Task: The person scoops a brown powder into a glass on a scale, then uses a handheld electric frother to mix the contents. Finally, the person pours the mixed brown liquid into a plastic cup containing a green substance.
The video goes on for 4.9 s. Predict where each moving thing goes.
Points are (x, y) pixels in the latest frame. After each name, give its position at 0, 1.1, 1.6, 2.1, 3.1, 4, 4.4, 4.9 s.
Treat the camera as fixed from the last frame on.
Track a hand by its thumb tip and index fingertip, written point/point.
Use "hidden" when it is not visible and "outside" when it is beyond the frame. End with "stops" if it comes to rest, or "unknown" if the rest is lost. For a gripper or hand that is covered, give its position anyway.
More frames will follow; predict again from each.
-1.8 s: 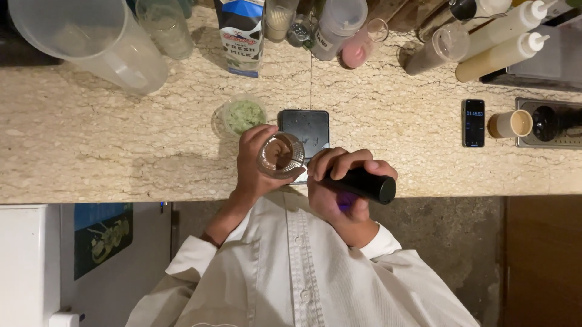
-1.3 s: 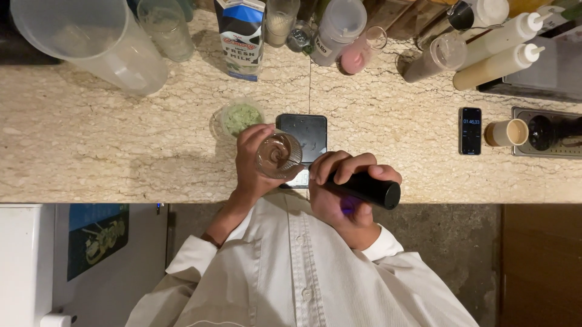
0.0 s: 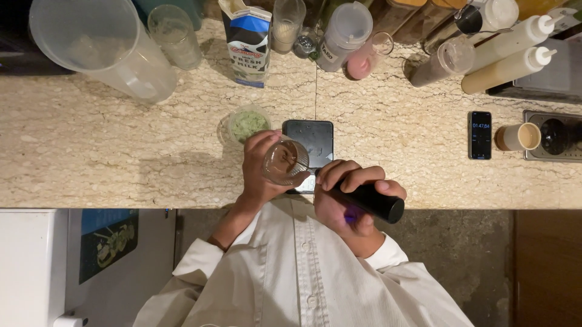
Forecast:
left hand: (308, 173)/(278, 136) (311, 176)/(287, 138) (308, 169)/(277, 133) (309, 169)/(275, 132) (313, 166)/(290, 140) (311, 167)/(283, 135) (309, 166)/(278, 131) (309, 165)/(278, 131)
right hand: (373, 221)/(386, 191) (375, 213)/(389, 182) (374, 214)/(388, 182) (373, 215)/(384, 181) (381, 218)/(390, 186) (389, 221)/(399, 187) (383, 217)/(391, 182) (376, 220)/(388, 187)

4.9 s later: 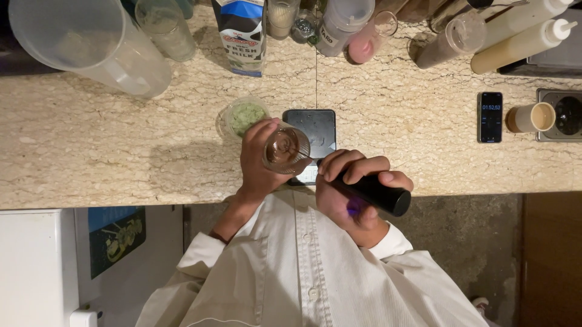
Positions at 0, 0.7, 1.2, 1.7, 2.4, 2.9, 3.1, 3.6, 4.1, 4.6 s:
ribbed clear glass of brown mixture: (286, 150) (288, 150) (286, 149) (287, 151) (285, 149) (284, 149) (284, 150) (313, 147) (349, 140) (359, 140)
black handheld electric frother: (367, 189) (364, 186) (367, 189) (375, 173) (375, 164) (370, 165) (373, 169) (411, 175) (447, 170) (451, 168)
left hand: (310, 158)/(276, 125) (310, 156)/(280, 125) (308, 155)/(278, 126) (308, 157)/(278, 128) (308, 155)/(276, 127) (305, 154)/(274, 125) (307, 155)/(274, 126) (334, 152)/(304, 121) (369, 149)/(340, 114) (380, 148)/(352, 116)
right hand: (380, 218)/(392, 183) (380, 214)/(388, 180) (382, 217)/(391, 182) (395, 196)/(402, 166) (397, 181)/(403, 151) (396, 183)/(399, 153) (395, 187)/(400, 159) (436, 196)/(448, 165) (475, 192)/(491, 162) (477, 194)/(492, 164)

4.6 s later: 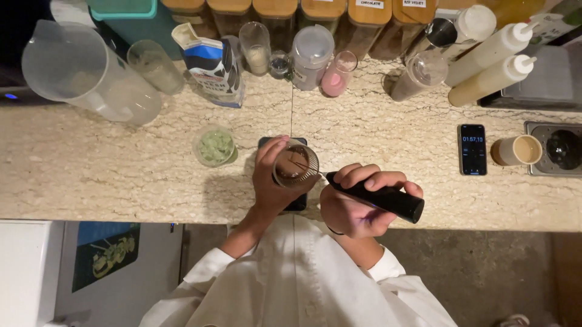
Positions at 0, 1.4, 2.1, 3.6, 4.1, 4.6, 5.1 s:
left hand: (319, 173)/(285, 141) (312, 172)/(281, 144) (308, 169)/(279, 144) stops
right hand: (398, 221)/(409, 190) (392, 222)/(402, 191) (389, 220)/(399, 190) (391, 224)/(403, 196) (389, 220)/(397, 192) (391, 216)/(399, 186) (390, 214)/(398, 185)

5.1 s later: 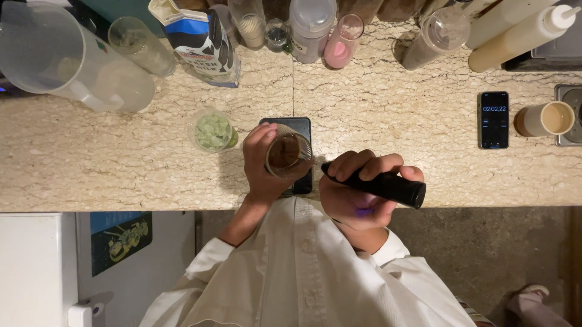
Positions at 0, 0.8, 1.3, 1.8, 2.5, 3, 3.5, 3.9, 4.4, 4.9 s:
right hand: (399, 206)/(408, 174) (399, 213)/(410, 186) (397, 206)/(405, 176) (400, 207)/(409, 178) (398, 207)/(406, 177) stops

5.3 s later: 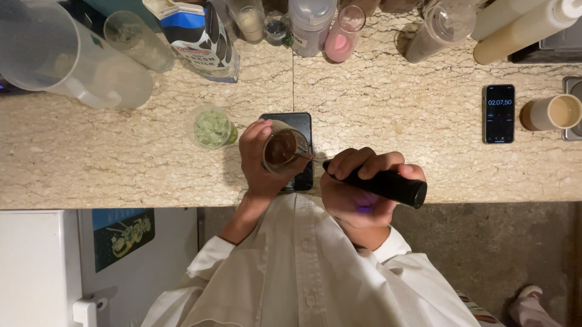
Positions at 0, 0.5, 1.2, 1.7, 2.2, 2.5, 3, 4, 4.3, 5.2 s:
black handheld electric frother: (376, 182) (366, 184) (368, 194) (371, 192) (373, 190) (371, 191) (373, 189) (379, 184) stops
left hand: (305, 149)/(270, 129) (308, 157)/(276, 133) (311, 158)/(275, 129) (307, 154)/(273, 128) (310, 158)/(270, 127) (312, 161)/(270, 129) (312, 159)/(267, 130) (307, 150)/(269, 130) stops
right hand: (400, 203)/(407, 174) (385, 211)/(395, 177) (383, 224)/(397, 193) (389, 221)/(399, 186) (392, 222)/(402, 186) (389, 220)/(399, 186) (394, 218)/(401, 184) (397, 207)/(406, 176) (396, 212)/(407, 180) (403, 207)/(412, 175)

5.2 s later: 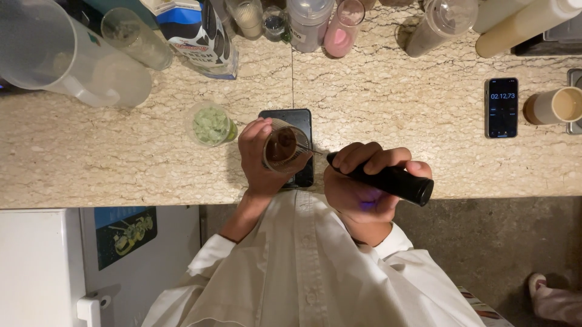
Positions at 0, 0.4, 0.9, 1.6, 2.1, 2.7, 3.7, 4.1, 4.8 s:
ribbed clear glass of brown mixture: (286, 148) (286, 148) (286, 148) (283, 146) (284, 146) (285, 145) (283, 145) (274, 156) (269, 160)
black handheld electric frother: (381, 178) (379, 178) (378, 179) (377, 178) (375, 180) (363, 172) (389, 135) (412, 109) (425, 95)
left hand: (306, 151)/(269, 126) (309, 150)/(270, 127) (312, 155)/(270, 124) (311, 154)/(269, 123) (307, 151)/(269, 123) (310, 155)/(270, 120) (306, 156)/(266, 120) (296, 166)/(263, 133) (292, 168)/(257, 139)
right hand: (403, 203)/(412, 170) (401, 202)/(411, 171) (397, 203)/(407, 170) (395, 201)/(406, 169) (394, 206)/(404, 172) (378, 196)/(381, 159) (419, 146)/(425, 114) (448, 109)/(437, 99) (417, 100)/(418, 86)

